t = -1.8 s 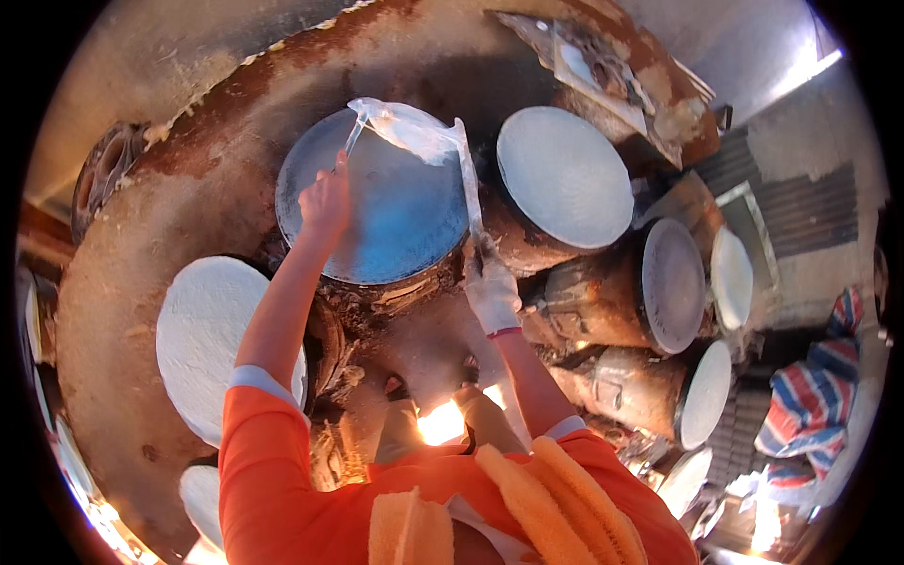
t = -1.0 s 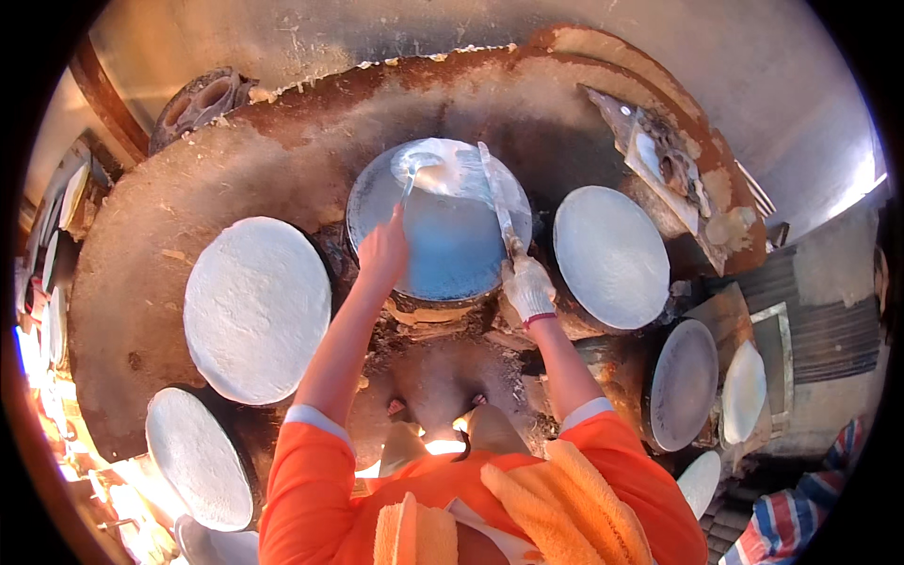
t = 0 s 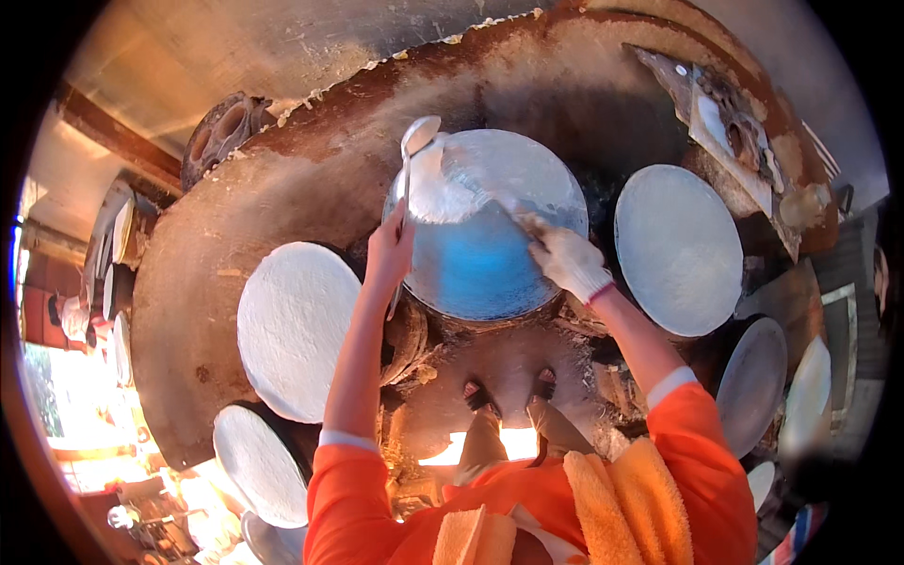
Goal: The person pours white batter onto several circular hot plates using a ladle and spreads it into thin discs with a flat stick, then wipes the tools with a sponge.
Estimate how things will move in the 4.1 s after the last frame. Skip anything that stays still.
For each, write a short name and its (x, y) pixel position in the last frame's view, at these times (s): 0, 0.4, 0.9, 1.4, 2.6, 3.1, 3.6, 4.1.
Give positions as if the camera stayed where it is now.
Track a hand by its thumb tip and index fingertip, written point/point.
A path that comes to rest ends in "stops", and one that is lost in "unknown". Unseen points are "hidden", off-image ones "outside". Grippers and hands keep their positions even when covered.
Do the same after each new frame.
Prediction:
metal ladle with blue handle: (407, 186) (397, 262) (420, 335) (295, 309) (536, 561) outside (413, 410) (439, 399)
long flat spatula with wooden handle: (506, 205) (477, 226) (464, 258) (407, 294) (438, 328) (574, 295) (561, 293) (549, 306)
left hand: (412, 225)/(402, 201) (405, 317)/(393, 286) (432, 396)/(415, 362) (314, 364)/(308, 327) outside outside (412, 458)/(420, 429) (440, 448)/(446, 419)
right hand: (529, 250)/(523, 228) (515, 268)/(509, 242) (516, 297)/(508, 275) (424, 338)/(420, 332) (460, 358)/(465, 374) (566, 323)/(560, 338) (580, 317)/(582, 334) (580, 334)/(577, 342)

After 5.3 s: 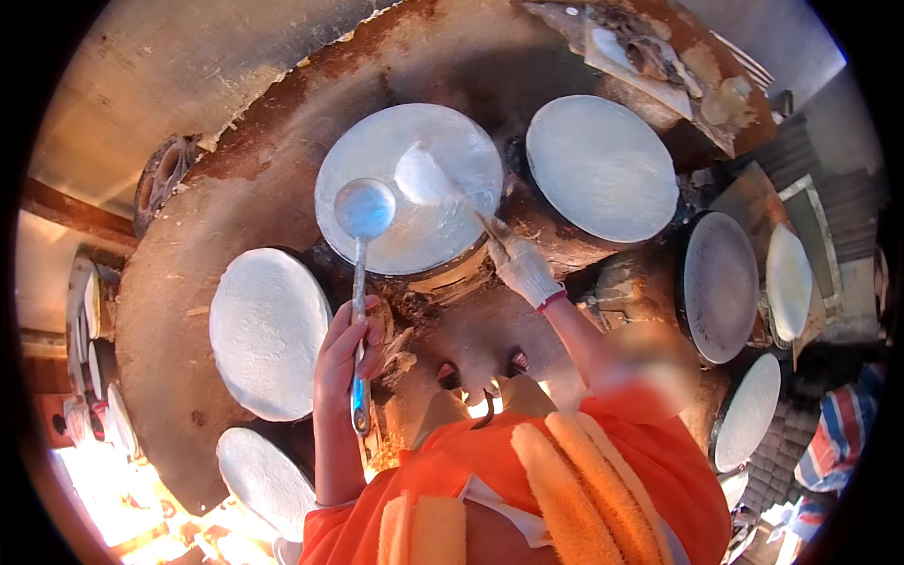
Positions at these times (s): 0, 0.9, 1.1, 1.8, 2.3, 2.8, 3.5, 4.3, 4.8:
metal ladle with blue handle: (360, 282) (381, 283) (349, 279) (443, 171) (759, 310) (723, 267) (727, 240) (710, 257) (703, 226)
long flat spatula with wooden handle: (477, 212) (432, 256) (465, 225) (544, 259) (711, 350) (713, 329) (731, 305) (721, 296) (714, 291)
left hand: (357, 313)/(370, 298) (384, 296)/(389, 295) (331, 302)/(356, 289) (454, 240)/(460, 217) (748, 324)/(745, 319) (702, 272)/(713, 261) (715, 262)/(716, 254) (700, 276)/(702, 270) (699, 242)/(695, 238)
right hand: (493, 242)/(487, 228) (458, 283)/(456, 261) (472, 263)/(470, 239) (550, 338)/(557, 314) (691, 367)/(693, 359) (686, 349)/(693, 347) (713, 326)/(718, 320) (709, 334)/(715, 322) (708, 335)/(715, 320)

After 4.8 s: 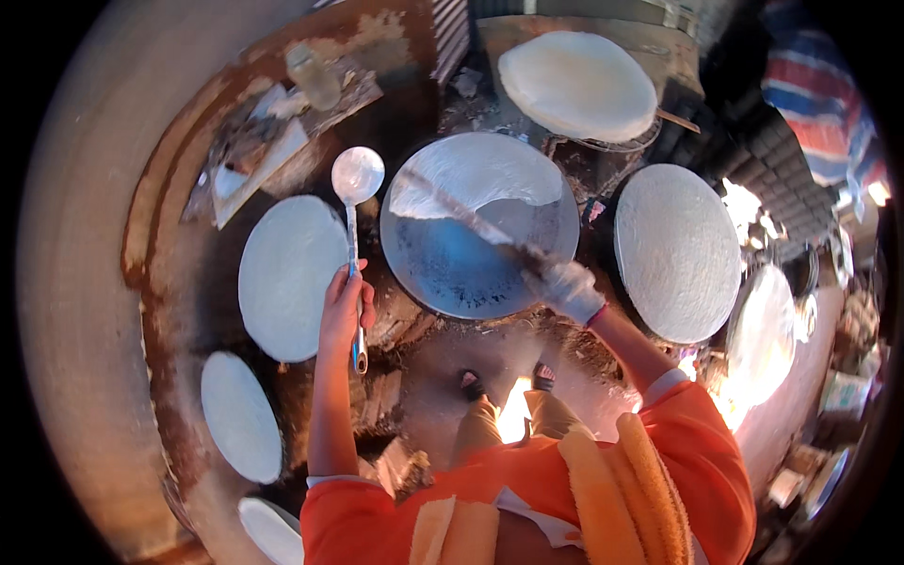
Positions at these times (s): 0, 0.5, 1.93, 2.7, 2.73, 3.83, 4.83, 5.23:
metal ladle with blue handle: (353, 247) (383, 266) (429, 476) (499, 550) (496, 547) (387, 422) (452, 375) (417, 349)
long flat spatula with wooden handle: (483, 227) (472, 232) (431, 332) (426, 335) (438, 335) (524, 332) (569, 276) (554, 283)
left hand: (359, 270)/(366, 259) (379, 311)/(369, 284) (397, 541)/(417, 497) outside/(466, 556) outside/(464, 553) (390, 460)/(407, 441) (440, 418)/(461, 395) (399, 387)/(425, 371)
right hand: (524, 270)/(522, 243) (515, 276)/(512, 253) (429, 351)/(418, 360) (431, 366)/(427, 375) (438, 369)/(435, 374) (545, 356)/(539, 372) (582, 302)/(581, 308) (551, 312)/(561, 290)

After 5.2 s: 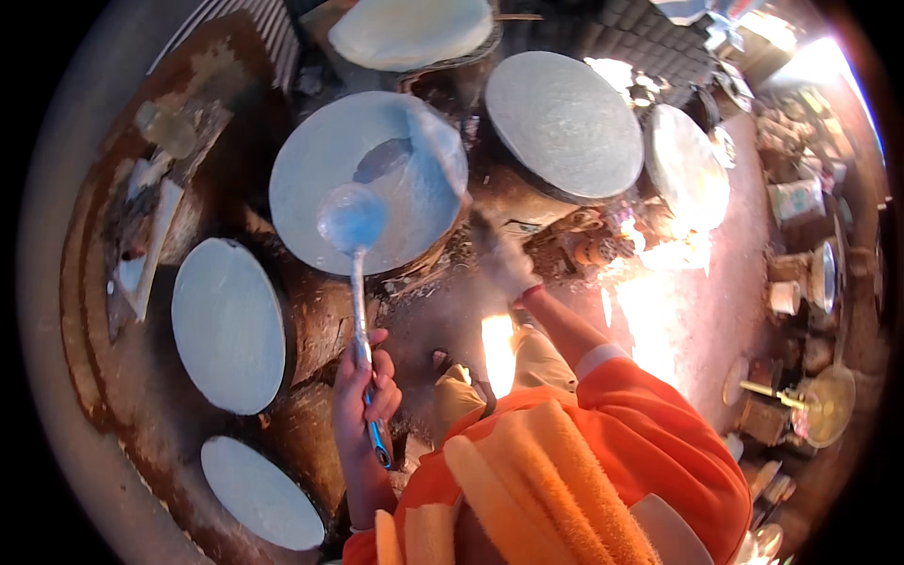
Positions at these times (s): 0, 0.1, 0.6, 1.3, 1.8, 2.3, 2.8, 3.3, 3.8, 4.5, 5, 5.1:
metal ladle with blue handle: (359, 311) (353, 304) (343, 341) (353, 332) (316, 244) (353, 285) (318, 337) (414, 496) (396, 532) (320, 552) outside outside
long flat spatula with wooden handle: (463, 195) (452, 203) (431, 173) (427, 192) (456, 221) (393, 255) (428, 241) (375, 374) (299, 292) (341, 557) (444, 563) outside
left hand: (361, 358)/(378, 330) (355, 350)/(373, 325) (355, 387)/(367, 354) (364, 377)/(375, 346) (329, 251)/(336, 248) (357, 294)/(367, 292) (335, 349)/(353, 324) (436, 499)/(429, 487) (426, 541)/(414, 528) (344, 551)/(327, 535) (449, 560)/(435, 554) outside
right hand: (474, 222)/(474, 200) (480, 230)/(479, 208) (453, 206)/(446, 191) (445, 239)/(433, 215) (491, 255)/(472, 235) (434, 278)/(419, 266) (457, 285)/(443, 263) (428, 376)/(415, 364) (330, 308)/(322, 297) (300, 423)/(266, 400) (298, 323)/(267, 331) (283, 281)/(261, 270)

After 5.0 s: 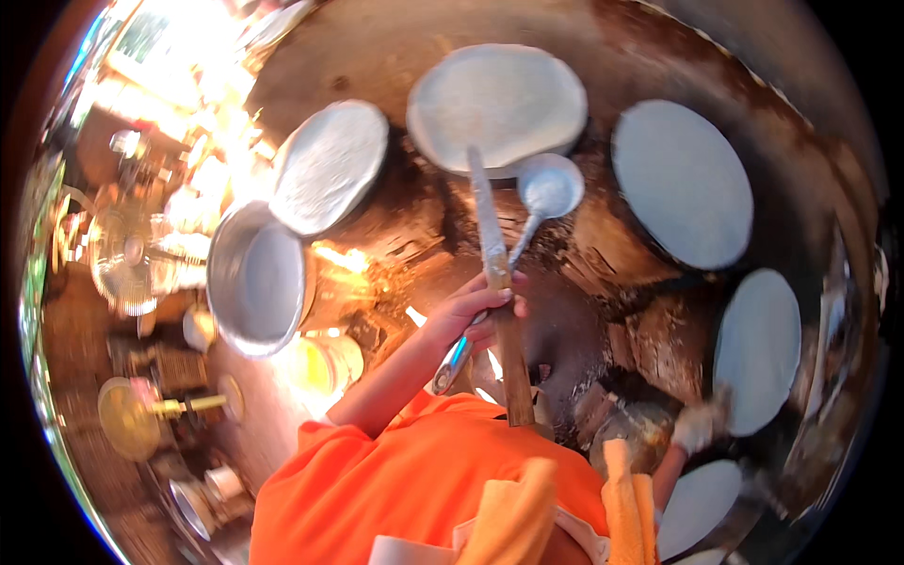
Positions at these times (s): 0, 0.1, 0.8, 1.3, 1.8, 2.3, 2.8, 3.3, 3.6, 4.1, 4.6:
metal ladle with blue handle: (518, 250) (488, 240) (234, 252) (228, 278) (243, 222) (286, 173) (302, 127) (347, 152) (301, 130) (319, 160) (323, 103)
long flat spatula with wooden handle: (497, 275) (471, 266) (235, 276) (232, 300) (241, 249) (277, 201) (283, 164) (329, 197) (292, 165) (309, 185) (310, 140)
thin round white batter sheet: (329, 167) (329, 167) (285, 167) (238, 157) (305, 58) (485, 97) (436, 78) (506, 44) (493, 22) (451, 64) (495, 87)
thin round white batter sheet: (496, 109) (496, 109) (496, 109) (496, 109) (496, 109) (496, 109) (496, 109) (496, 109) (496, 109) (496, 109) (474, 108)
left hand: (501, 296)/(514, 281) (474, 283)/(492, 268) (235, 279)/(245, 265) (230, 301)/(239, 288) (242, 249)/(255, 236) (275, 202)/(289, 190) (287, 168)/(305, 150) (326, 186)/(346, 176) (287, 165)/(308, 150) (306, 188)/(322, 177) (305, 145)/(324, 133)
right hand: (705, 400)/(728, 383) (724, 436)/(741, 438) (385, 204)/(377, 197) (328, 139)/(328, 129) (352, 22)/(346, 9) (569, 173)/(560, 160) (519, 150)/(513, 140) (573, 29)/(590, 25) outside (500, 160)/(505, 159) (568, 85)/(597, 73)

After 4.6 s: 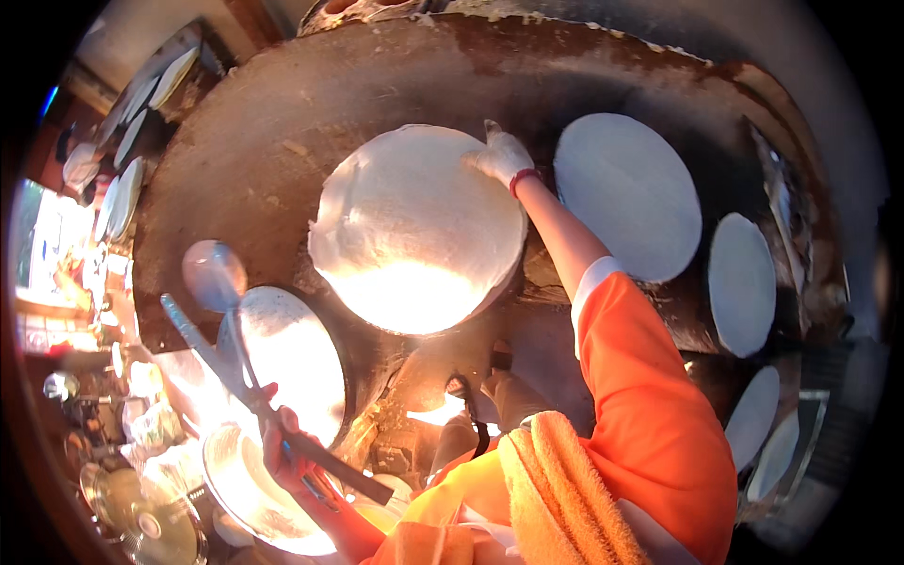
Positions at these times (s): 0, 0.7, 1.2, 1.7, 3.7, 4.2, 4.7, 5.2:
metal ladle with blue handle: (243, 356) hidden hidden hidden (731, 343) (741, 366) (332, 500) (293, 541)
long flat spatula with wooden handle: (266, 410) hidden hidden hidden (717, 368) (713, 432) (361, 534) outside
thin round white batter sheet: (417, 226) (412, 189) (744, 227) (734, 282) (807, 450) (774, 462) (774, 462) hidden
right hand: (471, 157)/(491, 124) (474, 127)/(491, 126) (814, 286)/(809, 284) (739, 323)/(767, 317) (783, 503)/(784, 496) (744, 490)/(743, 488) (611, 376)/(605, 371) (472, 305)/(466, 308)

